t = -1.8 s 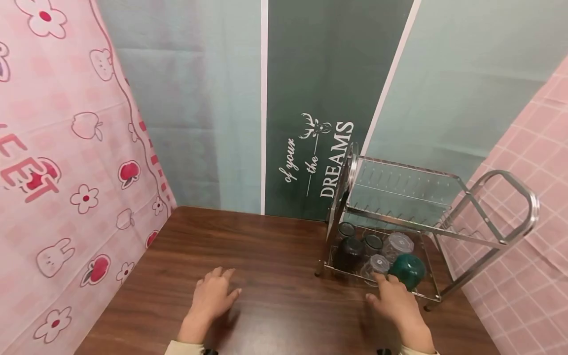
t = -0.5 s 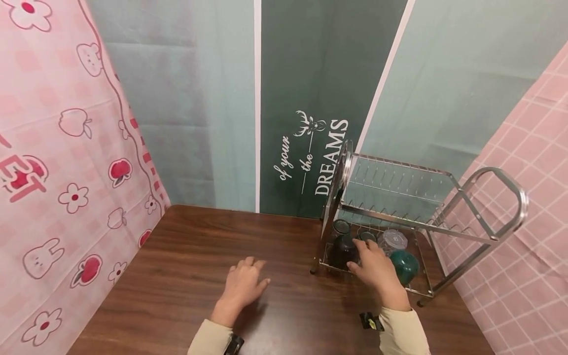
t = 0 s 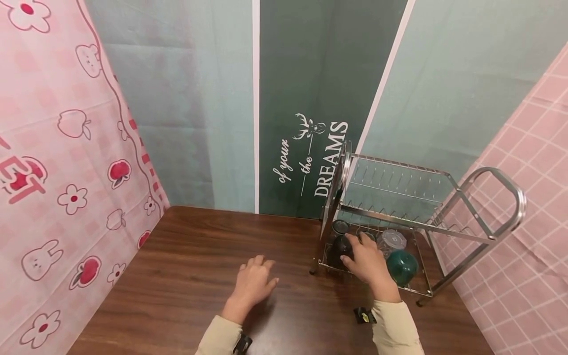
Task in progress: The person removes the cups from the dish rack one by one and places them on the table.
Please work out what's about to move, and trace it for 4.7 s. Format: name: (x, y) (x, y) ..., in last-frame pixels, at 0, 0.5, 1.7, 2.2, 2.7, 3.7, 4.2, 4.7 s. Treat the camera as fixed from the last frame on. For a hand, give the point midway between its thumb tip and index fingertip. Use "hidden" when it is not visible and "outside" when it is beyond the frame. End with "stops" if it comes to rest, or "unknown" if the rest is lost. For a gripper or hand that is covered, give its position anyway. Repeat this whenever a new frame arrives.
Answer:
large dark brown cup: (339, 251) (338, 252) (338, 246) (338, 250) (336, 259) (321, 264) (318, 265) (316, 261)
left hand: (280, 274) (291, 273) (300, 265) (298, 268) (299, 266) (307, 263) (305, 259) (305, 256)
right hand: (353, 248) (346, 244) (344, 238) (346, 245) (344, 253) stops

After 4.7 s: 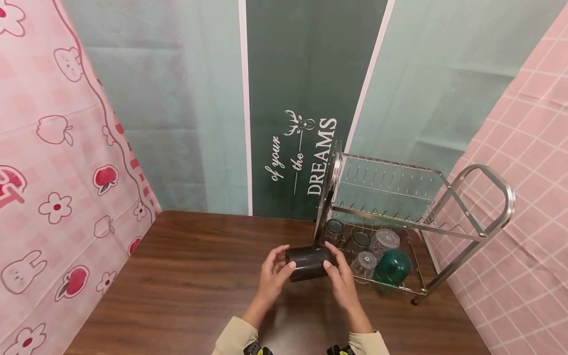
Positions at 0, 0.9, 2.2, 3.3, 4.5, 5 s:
large dark brown cup: (308, 263) (288, 259) (249, 252) (224, 247) (219, 242) (219, 245)
left hand: (297, 258) (283, 253) (252, 246) (229, 239) (225, 236) (226, 232)
right hand: (333, 255) (331, 256) (337, 235) (333, 228) (333, 228) (336, 223)

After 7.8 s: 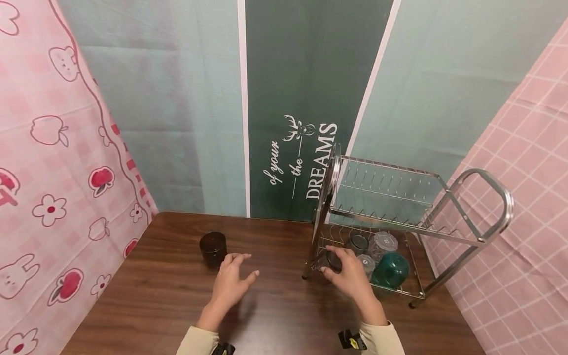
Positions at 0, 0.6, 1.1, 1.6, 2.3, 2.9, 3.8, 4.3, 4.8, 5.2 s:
smoky gray glass: (327, 261) (311, 274) (295, 273) (287, 275) (285, 275) (269, 268) (253, 263) (246, 260) (245, 255) (245, 251)
left hand: (259, 267) (273, 271) (278, 272) (279, 272) (277, 271) (268, 265) (262, 263) (256, 258) (255, 254) (255, 251)
right hand: (331, 261) (320, 268) (312, 269) (304, 270) (304, 271) (306, 282) (328, 286) (337, 279) (352, 273) (360, 269)

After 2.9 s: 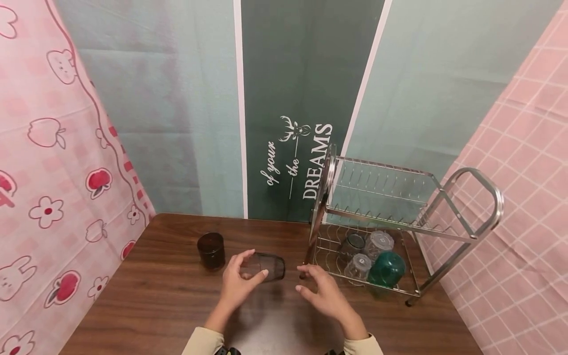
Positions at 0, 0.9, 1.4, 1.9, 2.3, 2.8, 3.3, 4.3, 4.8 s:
smoky gray glass: (265, 267) (249, 263) (242, 260) (242, 255) (242, 251) stops
left hand: (265, 264) (259, 262) (252, 258) (252, 254) (251, 251) (254, 249) (255, 249) (259, 246) (261, 254)
right hand: (302, 280) (325, 285) (333, 278) (348, 271) (356, 268) (359, 267) (359, 265) (362, 263) (362, 259)

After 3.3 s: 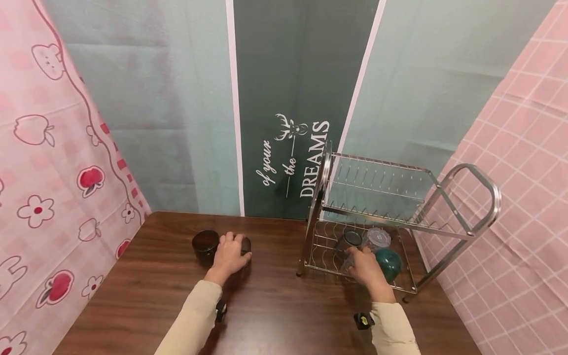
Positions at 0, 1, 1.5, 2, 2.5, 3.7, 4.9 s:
small clear glass: (351, 263) (352, 263) (351, 261) (347, 261) (333, 265) (292, 274) (274, 264)
left hand: (251, 247) (255, 245) (256, 253) (263, 263) (272, 269) (285, 277) (276, 263)
right hand: (355, 263) (358, 261) (358, 257) (352, 257) (337, 265) (308, 280) (310, 282)

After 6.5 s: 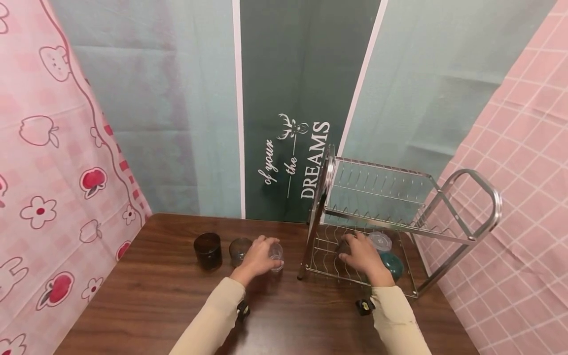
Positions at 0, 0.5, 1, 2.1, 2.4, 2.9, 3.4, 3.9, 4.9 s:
smoky gray glass: (345, 247) (346, 245) (346, 244) (344, 240) (344, 243) (343, 254) (338, 262) (333, 264) (308, 268)
left hand: (286, 255) (286, 254) (284, 255) (283, 247) (281, 255) (276, 268) (275, 278) (281, 278) (294, 270)
right hand: (349, 249) (351, 246) (351, 243) (351, 237) (351, 240) (350, 250) (346, 259) (339, 262) (327, 267)

